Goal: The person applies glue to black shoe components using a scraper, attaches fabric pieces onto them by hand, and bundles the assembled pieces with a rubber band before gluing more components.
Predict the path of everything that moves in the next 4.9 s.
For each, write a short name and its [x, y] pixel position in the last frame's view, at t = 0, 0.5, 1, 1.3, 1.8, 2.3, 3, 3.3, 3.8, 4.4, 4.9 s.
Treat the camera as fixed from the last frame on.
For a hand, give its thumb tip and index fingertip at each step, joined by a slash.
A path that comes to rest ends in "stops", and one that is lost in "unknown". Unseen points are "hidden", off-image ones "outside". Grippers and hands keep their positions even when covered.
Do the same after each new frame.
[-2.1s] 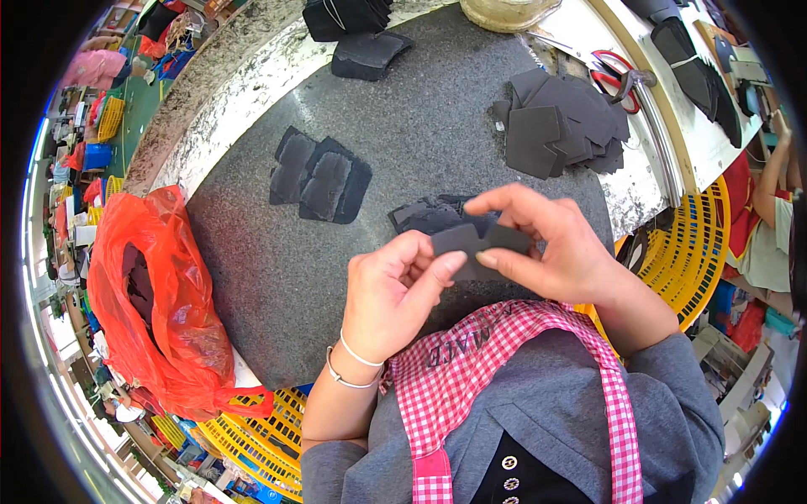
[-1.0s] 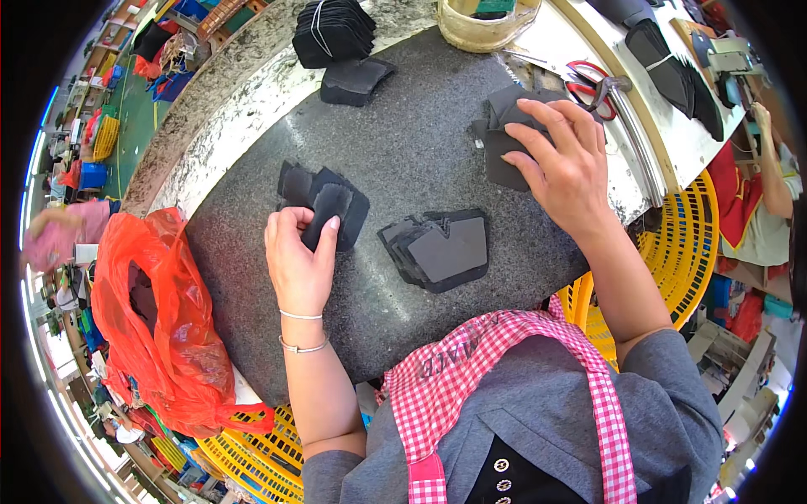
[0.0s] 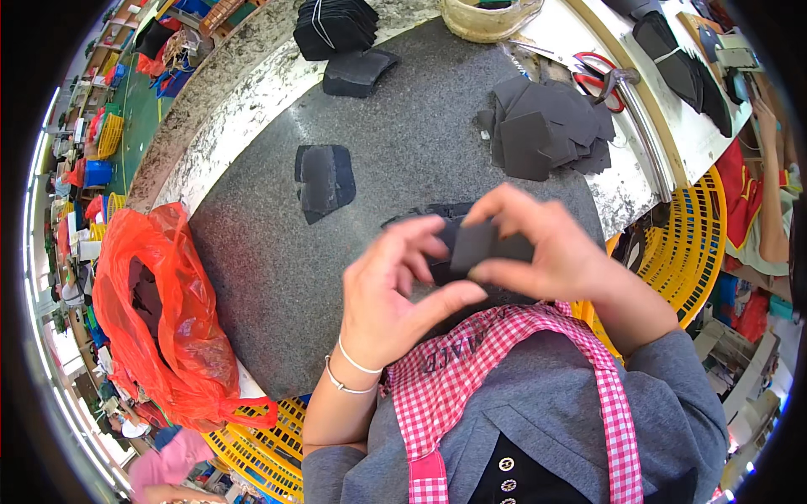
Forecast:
gray notched fabric piece: [485, 247] [454, 242] [452, 243] [452, 243] hidden hidden hidden hidden hidden hidden hidden
gray notched fabric piece: [526, 146] [526, 146] [529, 147] [520, 176] [511, 216] [452, 252] [438, 237] [438, 237] [438, 237] hidden hidden
gray notched fabric piece: hidden hidden hidden hidden hidden hidden [541, 117] [544, 115] [543, 134] [488, 230] [443, 240]
black shoe component: [444, 252] [458, 267] hidden hidden hidden hidden hidden hidden hidden hidden hidden
black shoe component: [324, 180] [324, 180] [324, 180] [329, 187] [447, 247] hidden hidden hidden hidden hidden hidden
black shoe component: [357, 72] [357, 72] [357, 72] [357, 72] [357, 72] [357, 72] [357, 72] [370, 80] [357, 120] [431, 239] [431, 239]
left hand: [453, 267]/[433, 222] [436, 241]/[418, 269] [328, 197]/[310, 218] [318, 201]/[301, 199] [428, 247]/[415, 207] [432, 253]/[419, 280] [339, 105]/[343, 95] [355, 96]/[349, 64] [344, 138]/[333, 110] [463, 282]/[417, 202] [426, 241]/[420, 259]
right hand: [487, 273]/[477, 224] [474, 232]/[478, 199] [519, 151]/[546, 123] [528, 166]/[530, 153] [497, 236]/[502, 191] [474, 247]/[476, 216] [535, 125]/[568, 98] [535, 131]/[563, 96] [547, 129]/[550, 125] [483, 257]/[481, 181] [464, 224]/[470, 191]

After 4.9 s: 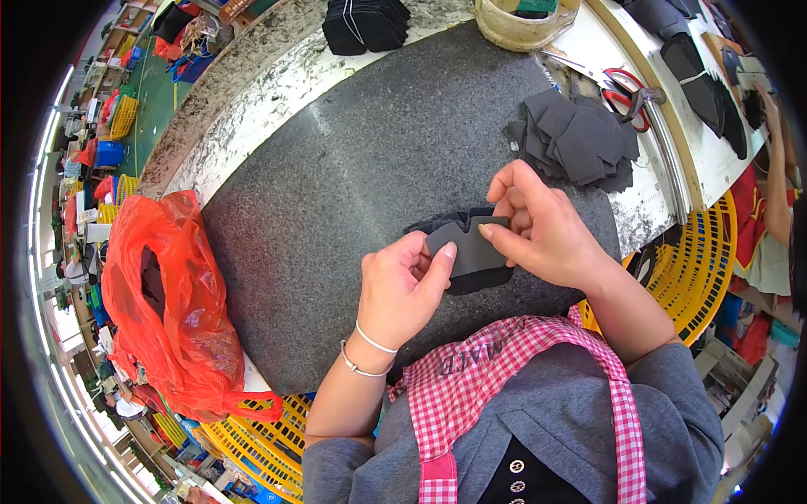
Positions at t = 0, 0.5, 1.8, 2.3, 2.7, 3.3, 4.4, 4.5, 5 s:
stack of assembled shoe components: [462, 248] [473, 252] [489, 214] [481, 198] [498, 218] [464, 156] [624, 43] stops
white rubber band: hidden hidden hidden [594, 136] [552, 205] [540, 175] [624, 43] stops
left hand: [449, 247]/[441, 264] [457, 266]/[440, 204] [498, 248]/[480, 175] [506, 230]/[504, 176] [515, 250]/[522, 197] [499, 207]/[493, 141] [529, 197]/[550, 125] [534, 196]/[550, 123] [549, 160]/[524, 117]
right hand: [489, 233]/[497, 200] [487, 241]/[496, 230] [487, 240]/[490, 171] [609, 145]/[594, 103] [563, 295]/[492, 159] [669, 176]/[586, 109] [648, 65]/[659, 58] [639, 130]/[642, 136] [570, 160]/[604, 140]

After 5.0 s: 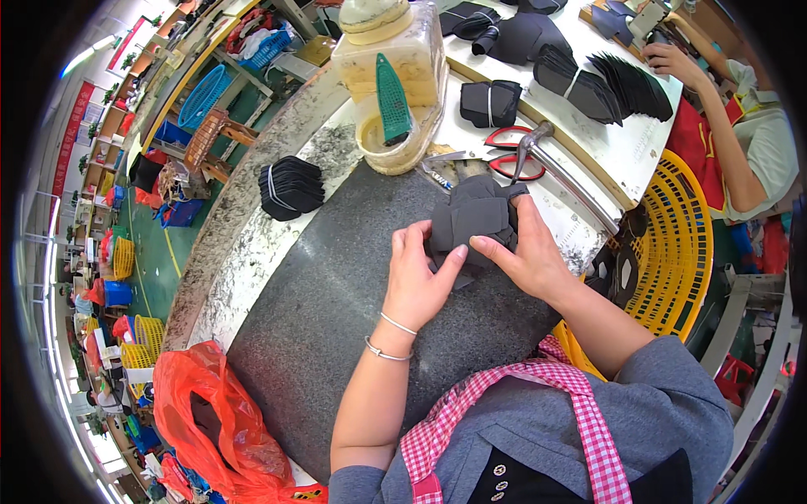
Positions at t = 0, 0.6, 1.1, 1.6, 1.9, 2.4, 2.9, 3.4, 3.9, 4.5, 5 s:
pile of gray fabric pieces: [474, 224] [450, 238] [454, 222] [503, 185] [492, 189] [503, 196] stops
stack of black shoe components: [291, 188] [291, 188] [291, 188] [291, 188] [289, 186] [337, 241] [407, 335] [456, 420] [417, 359] [409, 264] [415, 233]
white rubber band: [272, 188] [272, 188] [272, 188] [272, 188] [272, 186] [308, 250] [376, 349] [465, 451] [453, 371] hidden hidden
metal hammer: [559, 171] [559, 171] [575, 141] [583, 143] stops
left hand: [460, 251]/[431, 223] [448, 269]/[440, 242] [444, 242]/[438, 235] [518, 217]/[514, 205] [302, 205]/[272, 174] [358, 277]/[335, 207] [396, 356]/[376, 248] [464, 442]/[434, 378] [415, 381]/[394, 338] [383, 280]/[390, 252] [408, 228]/[391, 219]
right hand: [476, 245]/[506, 205] [486, 252]/[484, 205] [578, 155]/[572, 134] [524, 188]/[504, 169] [507, 186]/[487, 159] [372, 281]/[325, 269] [407, 338]/[388, 327] [448, 439]/[490, 410] [458, 346]/[489, 329] [434, 266]/[424, 209] [393, 104]/[403, 79]

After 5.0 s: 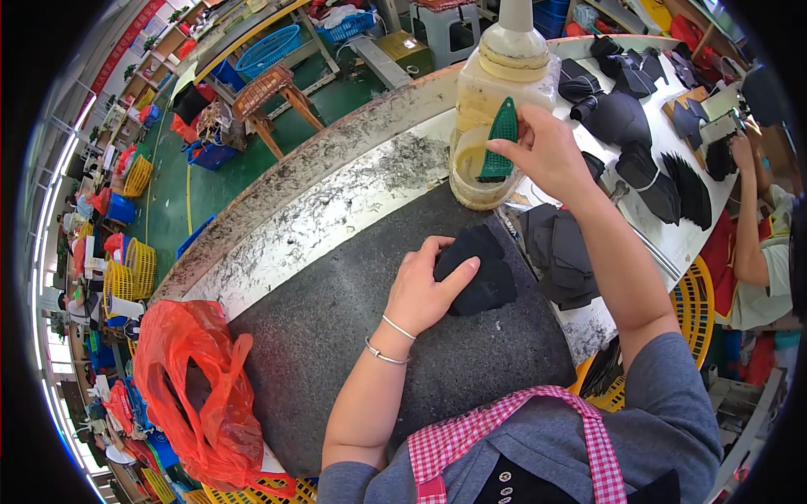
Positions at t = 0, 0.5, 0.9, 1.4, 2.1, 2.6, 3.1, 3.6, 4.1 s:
green glue scraper brush: [501, 140] [499, 159] [498, 159] [509, 207] [498, 255] [500, 162] [492, 222] [501, 244] [505, 205]
left hand: [472, 264]/[453, 248] [479, 319]/[444, 228] [476, 316]/[442, 239] [437, 287]/[432, 261] [438, 290]/[435, 267] [409, 256]/[401, 236] [444, 293]/[440, 267] [443, 293]/[437, 273] [431, 288]/[423, 263]
right hand: [497, 143]/[511, 122] [502, 157]/[504, 150] [499, 150]/[503, 154] [513, 202]/[512, 198] [503, 254]/[505, 247] [500, 164]/[503, 155] [488, 219]/[492, 218] [501, 243]/[508, 243] [505, 200]/[504, 200]

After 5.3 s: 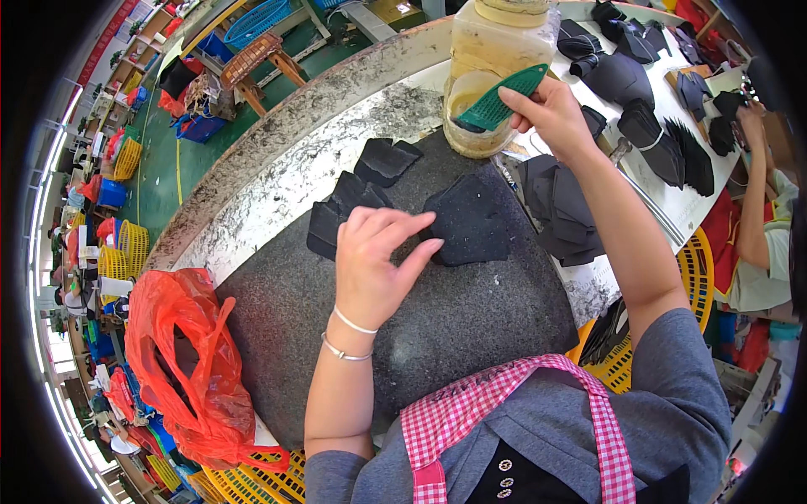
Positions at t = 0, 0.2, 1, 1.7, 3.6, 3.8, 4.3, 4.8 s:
green glue scraper brush: [501, 100] [501, 160] [517, 164] [505, 116] [497, 105] [502, 118] [506, 152] [503, 97]
black shoe component: [467, 220] [467, 220] [460, 222] [308, 265] stops
black shoe component: hidden hidden hidden hidden [467, 221] [467, 221] [467, 221] [299, 207]
left hand: [430, 246]/[428, 218] [438, 243]/[436, 217] [429, 246]/[425, 232] [434, 240]/[428, 215] [438, 249]/[432, 221] [438, 248]/[433, 218] [440, 246]/[432, 219] [276, 233]/[268, 226]
right hand: [499, 94]/[503, 102] [501, 154]/[499, 158] [521, 155]/[515, 159] [507, 106]/[504, 111] [495, 103]/[500, 100] [501, 112]/[498, 115] [505, 154]/[510, 156] [504, 101]/[507, 91]

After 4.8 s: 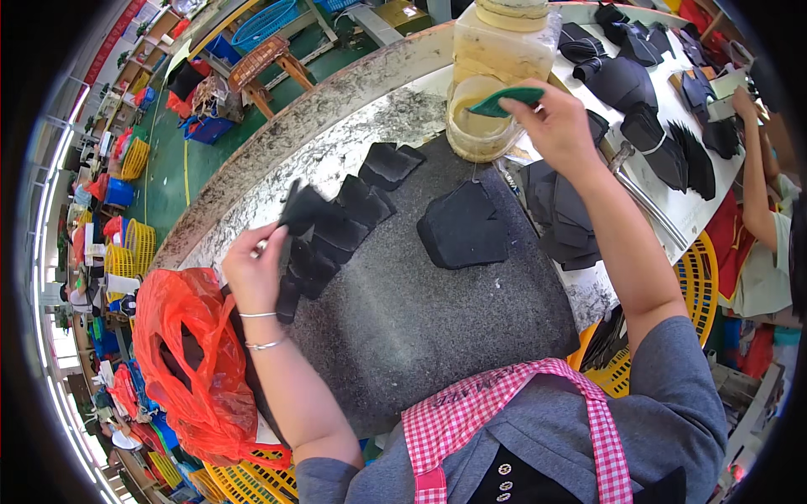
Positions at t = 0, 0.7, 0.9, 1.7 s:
green glue scraper brush: [504, 102] [488, 155] [504, 209] [496, 110]
black shoe component: [304, 209] [294, 228] stops
black shoe component: [463, 226] [463, 226] [463, 226] [281, 254]
left hand: [282, 234]/[273, 227] [444, 246]/[437, 218] [444, 248]/[438, 221] [279, 264]/[268, 253]
right hand: [505, 106]/[508, 96] [485, 160]/[492, 160] [498, 209]/[502, 207] [498, 109]/[502, 102]

